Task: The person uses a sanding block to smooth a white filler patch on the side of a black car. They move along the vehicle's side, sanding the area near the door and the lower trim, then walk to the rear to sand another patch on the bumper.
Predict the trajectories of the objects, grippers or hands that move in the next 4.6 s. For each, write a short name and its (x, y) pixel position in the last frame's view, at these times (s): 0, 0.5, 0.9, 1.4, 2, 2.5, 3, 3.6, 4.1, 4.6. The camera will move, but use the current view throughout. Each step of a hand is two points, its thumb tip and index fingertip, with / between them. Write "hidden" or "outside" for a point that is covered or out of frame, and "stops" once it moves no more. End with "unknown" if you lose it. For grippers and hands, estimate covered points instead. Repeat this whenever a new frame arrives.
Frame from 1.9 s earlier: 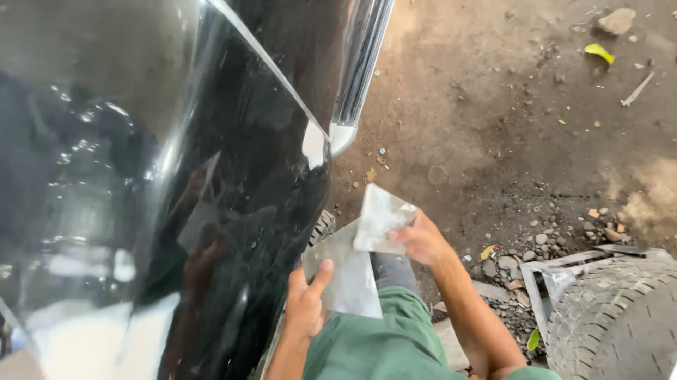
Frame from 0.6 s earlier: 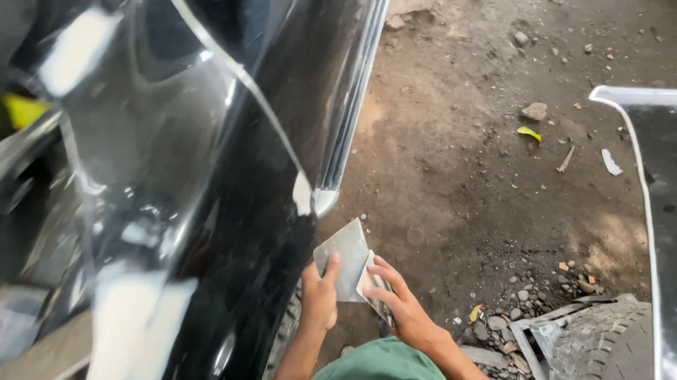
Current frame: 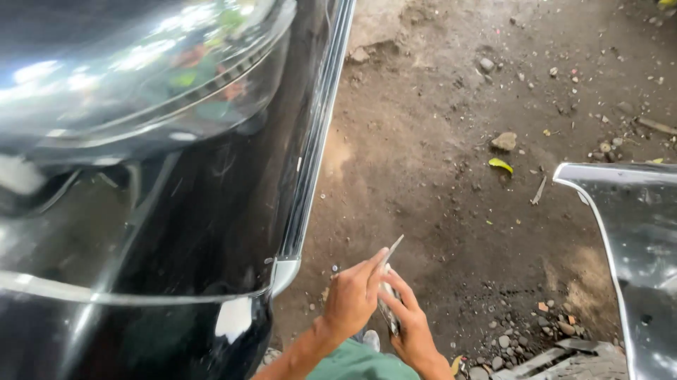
large flat metal scraper plate: (388, 254) (376, 123) (408, 47) (366, 147) (328, 156) (385, 41) outside outside outside outside
small metal putty spreader with white filler: (388, 306) (399, 130) (427, 87) (407, 95) (366, 123) (394, 47) outside outside outside outside
left hand: (379, 269)/(384, 249) (368, 121)/(371, 124) (399, 42)/(401, 49) (362, 143)/(360, 151) (324, 152)/(324, 158) (374, 33)/(380, 40) outside outside outside outside
right hand: (395, 320)/(375, 288) (404, 158)/(395, 130) (430, 90)/(413, 67) (418, 104)/(399, 89) (370, 133)/(361, 119) (398, 51)/(394, 55) outside outside outside outside

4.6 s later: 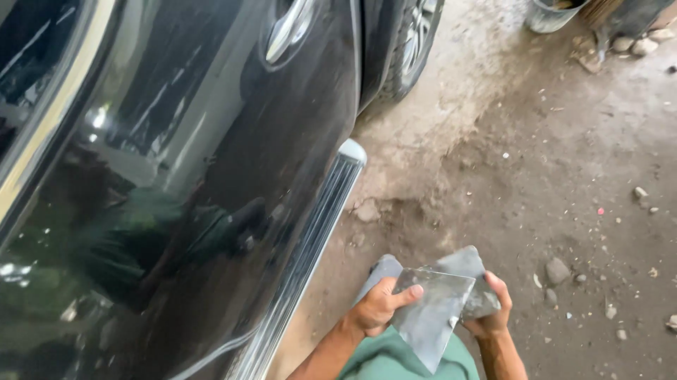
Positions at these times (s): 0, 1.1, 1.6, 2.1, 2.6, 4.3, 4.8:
large flat metal scraper plate: (432, 315) outside outside outside outside outside outside
small metal putty spreader with white filler: (469, 277) outside outside outside outside hidden hidden
left hand: (416, 284)/(429, 283) outside outside outside outside outside outside
right hand: (490, 272)/(457, 261) outside outside outside outside unknown

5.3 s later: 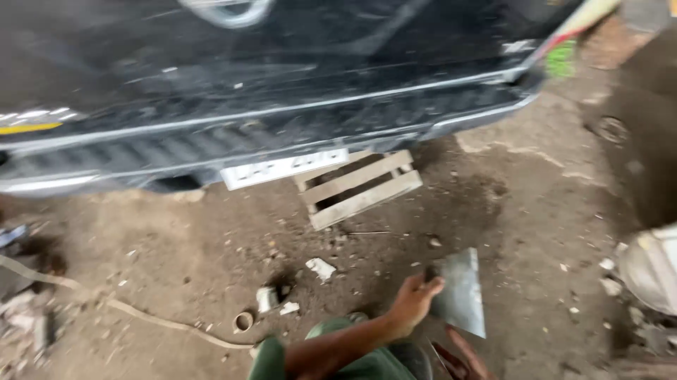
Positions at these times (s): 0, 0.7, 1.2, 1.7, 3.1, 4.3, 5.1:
large flat metal scraper plate: (461, 292) (647, 203) (659, 107) outside outside outside outside
small metal putty spreader with white filler: (446, 362) outside outside outside outside outside outside
left hand: (442, 279)/(437, 292) (636, 200)/(633, 207) (653, 104)/(649, 112) outside outside outside outside
right hand: (466, 362)/(460, 326) outside outside outside outside outside outside

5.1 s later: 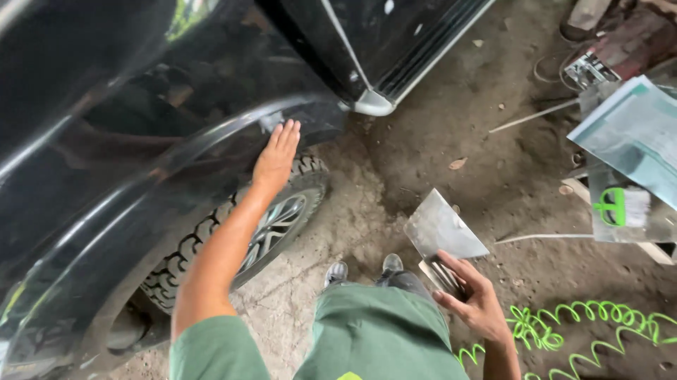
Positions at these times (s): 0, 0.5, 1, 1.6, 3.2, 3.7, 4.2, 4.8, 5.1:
large flat metal scraper plate: (442, 229) (413, 205) (427, 207) (389, 184) hidden hidden hidden (224, 196) (229, 179)
small metal putty spreader with white filler: (443, 277) (437, 273) (474, 220) (437, 222) (350, 82) (350, 82) (353, 80) (356, 86) (351, 95)
left hand: (292, 162)/(292, 135) (406, 215)/(408, 208) (424, 217)/(414, 216) (385, 190)/(382, 193) unknown
right hand: (434, 295)/(438, 254) (445, 301)/(427, 253) (461, 245)/(460, 217) (432, 250)/(427, 225) (346, 98)/(352, 75) (347, 99)/(351, 76) (349, 99)/(353, 74) (352, 99)/(354, 75) (355, 115)/(348, 88)

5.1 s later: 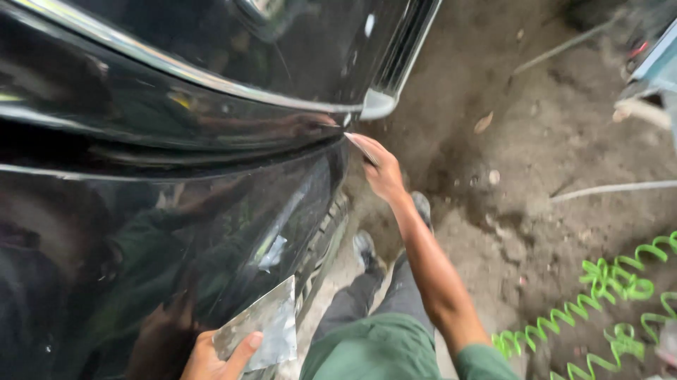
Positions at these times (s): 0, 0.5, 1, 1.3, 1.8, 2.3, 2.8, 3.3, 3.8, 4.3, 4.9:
large flat metal scraper plate: (262, 327) (299, 267) (296, 288) (264, 349) (330, 269) (351, 285) (543, 362) (488, 317) (564, 309) outside outside
small metal putty spreader with white filler: (361, 149) (348, 295) (366, 253) (324, 371) (366, 296) (392, 302) outside (585, 296) outside outside outside
left hand: (257, 339)/(261, 324) (295, 279)/(302, 269) (283, 310)/(286, 282) outside/(251, 328) (319, 275)/(336, 253) (353, 309)/(358, 281) outside/(520, 323) (485, 300)/(477, 282) (565, 297)/(558, 249) outside outside
right hand: (372, 169)/(354, 143) (361, 319)/(340, 319) (397, 284)/(352, 267) (326, 357)/(294, 365) (375, 320)/(331, 324) (415, 322)/(386, 315) outside (585, 322)/(576, 325) outside outside outside

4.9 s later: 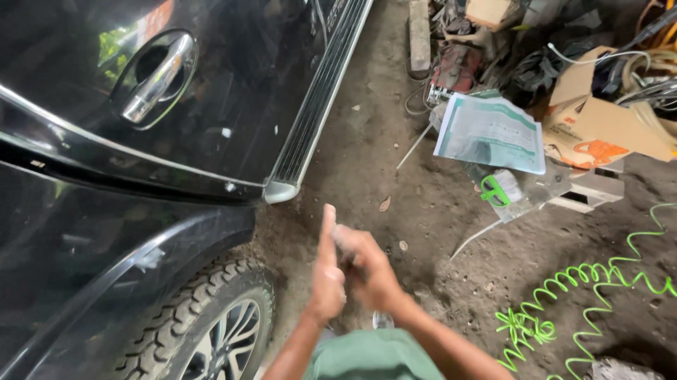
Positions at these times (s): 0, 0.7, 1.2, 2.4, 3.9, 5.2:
large flat metal scraper plate: (337, 251) (332, 271) (339, 280) (370, 147) (397, 89) (408, 105)
small metal putty spreader with white filler: (344, 245) (339, 250) (344, 254) (379, 137) (384, 88) (400, 107)
left hand: (330, 264)/(323, 215) (310, 251)/(328, 226) (337, 259)/(339, 221) (384, 161)/(370, 130) (305, 78)/(310, 70) (406, 80)/(402, 66)
right hand: (344, 282)/(331, 249) (349, 268)/(332, 237) (352, 270)/(342, 249) (373, 147)/(376, 130) (388, 89)/(394, 90) (402, 110)/(405, 110)

